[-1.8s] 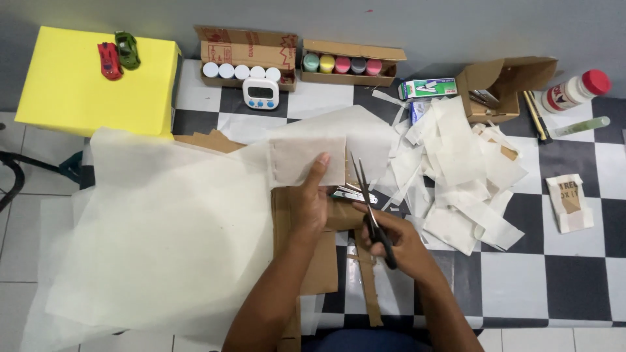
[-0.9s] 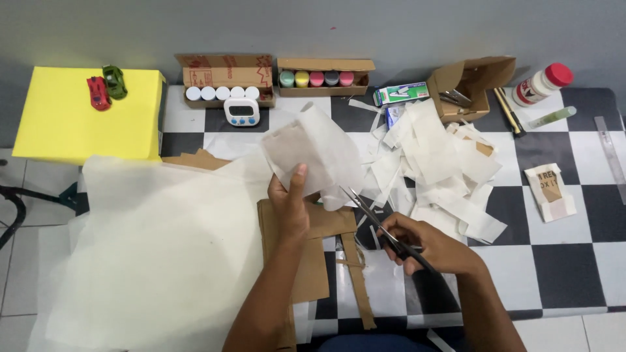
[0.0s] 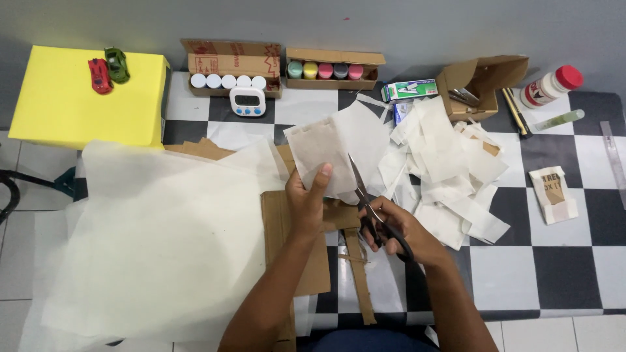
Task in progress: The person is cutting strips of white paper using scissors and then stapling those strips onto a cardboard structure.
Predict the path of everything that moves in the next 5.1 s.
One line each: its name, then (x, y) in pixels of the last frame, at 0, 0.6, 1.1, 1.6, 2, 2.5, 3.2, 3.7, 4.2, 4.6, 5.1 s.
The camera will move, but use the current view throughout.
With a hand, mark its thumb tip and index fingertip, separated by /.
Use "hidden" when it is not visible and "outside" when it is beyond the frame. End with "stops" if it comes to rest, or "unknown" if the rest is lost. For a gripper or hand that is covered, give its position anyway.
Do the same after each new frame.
black-handled scissors: (369, 207) (370, 211) (368, 206) (372, 202) (372, 195) (372, 184) (412, 175) (408, 179) stops
cardboard rectangle wrapped in white paper: (319, 156) (320, 157) (327, 158) (330, 161) (333, 163) (334, 162) (307, 142) (297, 131) (288, 124) (303, 130) (307, 134)
small green stapler: (341, 196) (341, 196) (341, 196) (341, 196) (341, 196) (341, 196) (341, 196) (335, 194) (339, 146) (333, 157) (333, 157)
wide white paper offcut: (364, 145) (364, 144) (369, 140) (371, 144) (374, 139) (375, 135) (410, 136) stops
left hand: (330, 165)/(328, 167) (329, 162)/(327, 166) (337, 166)/(333, 175) (340, 167)/(333, 177) (343, 170)/(337, 183) (343, 170)/(336, 182) (313, 153)/(310, 152) (314, 147)/(303, 139) (311, 147)/(299, 141) (321, 154)/(311, 146) (320, 154)/(315, 147)
right hand: (388, 255)/(359, 218) (376, 255)/(359, 215) (368, 244)/(358, 208) (362, 237)/(361, 203) (362, 232)/(362, 197) (361, 215)/(365, 186) (401, 198)/(421, 174) (324, 202)/(335, 173) (339, 150)/(338, 133) (334, 159)/(329, 142) (331, 161)/(329, 145)

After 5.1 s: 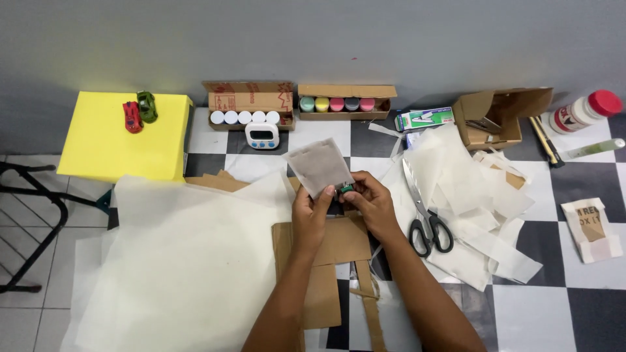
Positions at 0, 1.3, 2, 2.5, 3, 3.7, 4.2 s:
left hand: (332, 189)/(327, 180) (328, 187)/(326, 180) (333, 188)/(331, 183) (333, 187)/(329, 177) (332, 188)/(324, 173) (326, 184)/(326, 195) (323, 186)/(323, 197)
right hand: (344, 194)/(342, 177) (350, 189)/(347, 181) (340, 201)/(342, 187) (339, 201)/(343, 192) stops

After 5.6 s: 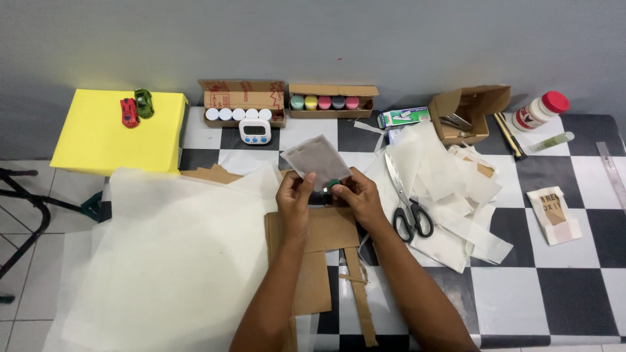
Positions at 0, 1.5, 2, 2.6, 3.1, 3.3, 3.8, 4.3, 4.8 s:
cardboard rectangle wrapped in white paper: (316, 162) (316, 164) (318, 164) (306, 160) (315, 171) (319, 165) (317, 154) (321, 157) (331, 160)
small green stapler: (334, 185) (324, 194) (325, 193) (339, 179) (351, 179) (339, 181) (345, 171) (343, 177) (342, 181)
left hand: (314, 170)/(314, 176) (314, 174)/(312, 180) (316, 176)/(314, 182) (307, 173)/(309, 167) (308, 184)/(308, 184) (305, 179)/(307, 176) (313, 174)/(303, 162) (314, 175)/(306, 164) (324, 178)/(318, 167)
right hand: (330, 186)/(334, 187) (323, 198)/(333, 195) (320, 194)/(332, 197) (336, 181)/(335, 170) (357, 187)/(344, 169) (339, 190)/(334, 171) (348, 177)/(342, 165) (342, 180)/(338, 168) (335, 183)/(334, 171)

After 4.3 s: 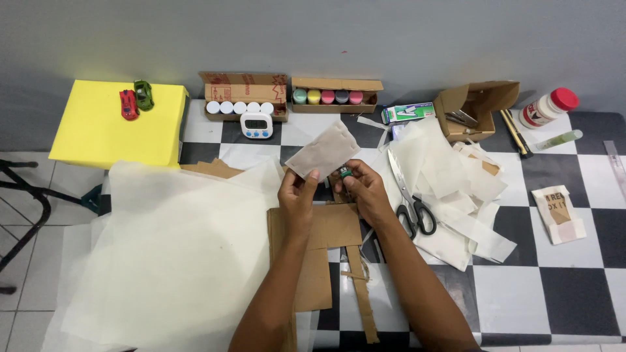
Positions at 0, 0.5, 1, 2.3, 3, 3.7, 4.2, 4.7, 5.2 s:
cardboard rectangle wrapped in white paper: (323, 153) (333, 156) (334, 156) (332, 156) (331, 158) (332, 169) (314, 157) (301, 150) (331, 161)
small green stapler: (345, 173) (344, 177) (343, 177) (343, 177) (342, 177) (340, 183) (344, 171) (323, 193) (333, 198)
left hand: (316, 171)/(308, 159) (326, 174)/(320, 163) (326, 172)/(322, 164) (317, 171)/(319, 166) (317, 172)/(313, 157) (348, 192)/(336, 179) (313, 171)/(313, 165) (308, 165)/(304, 160) (334, 176)/(328, 178)
right hand: (344, 176)/(341, 165) (337, 179)/(336, 167) (339, 180)/(338, 170) (339, 180)/(339, 170) (337, 180)/(337, 170) (341, 182)/(347, 184) (342, 178)/(339, 163) (309, 201)/(316, 172) (350, 172)/(347, 175)

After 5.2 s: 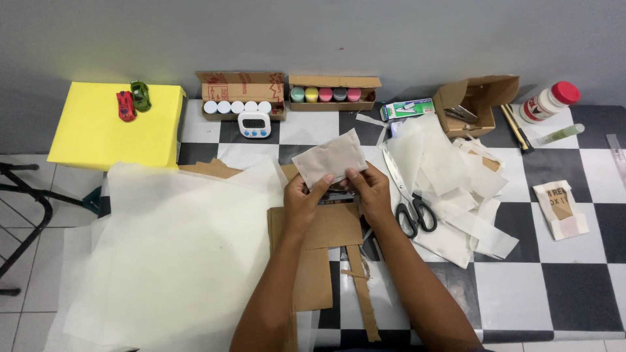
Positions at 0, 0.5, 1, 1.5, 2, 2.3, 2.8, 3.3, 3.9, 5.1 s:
black-handled scissors: (409, 197) (409, 197) (409, 197) (409, 197) (400, 195) (403, 198) (378, 190) (330, 181) (332, 179) (342, 177)
cardboard rectangle wrapped in white paper: (330, 159) (331, 157) (334, 170) (317, 157) (285, 148) (291, 147) (287, 147) (271, 146) (278, 148) (296, 150)
left hand: (333, 175)/(326, 177) (325, 169)/(324, 173) (319, 175)/(316, 176) (315, 165)/(311, 163) (297, 165)/(283, 153) (301, 165)/(294, 155) (306, 166)/(291, 154) (293, 163)/(272, 149) (299, 165)/(281, 151) (314, 168)/(306, 165)
right hand: (349, 170)/(346, 174) (359, 163)/(348, 172) (357, 162)/(353, 174) (361, 160)/(364, 141) (399, 206)/(406, 196) (407, 224)/(416, 199) (377, 214)/(377, 179) (329, 209)/(333, 171) (330, 206)/(333, 171) (336, 201)/(344, 168)

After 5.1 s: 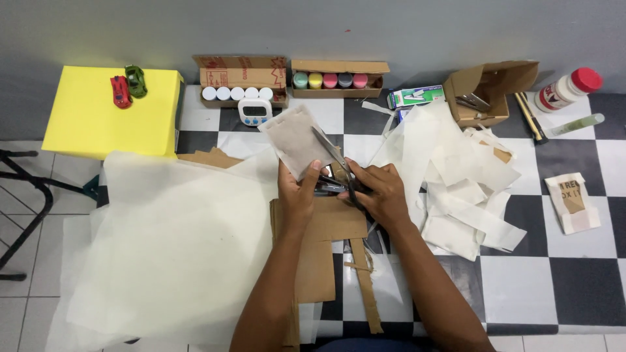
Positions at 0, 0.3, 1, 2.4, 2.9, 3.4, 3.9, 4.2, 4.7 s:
black-handled scissors: (346, 170) (348, 166) (350, 167) (361, 165) (365, 163) (403, 149) (403, 151) (384, 156) (344, 177)
cardboard rectangle wrapped in white paper: (298, 142) (311, 144) (314, 145) (334, 153) (340, 156) (361, 172) (357, 165) (343, 165) (283, 148)
left hand: (317, 162)/(309, 158) (328, 163)/(318, 159) (330, 166)/(320, 162) (345, 174)/(336, 163) (350, 177)/(340, 162) (357, 198)/(346, 191) (370, 191)/(353, 167) (353, 179)/(341, 167) (301, 161)/(288, 148)
right hand: (339, 194)/(348, 160) (340, 194)/(351, 157) (339, 196)/(350, 159) (345, 189)/(363, 150) (348, 189)/(367, 150) (375, 170)/(396, 142) (379, 170)/(390, 152) (360, 177)/(369, 159) (338, 211)/(341, 167)

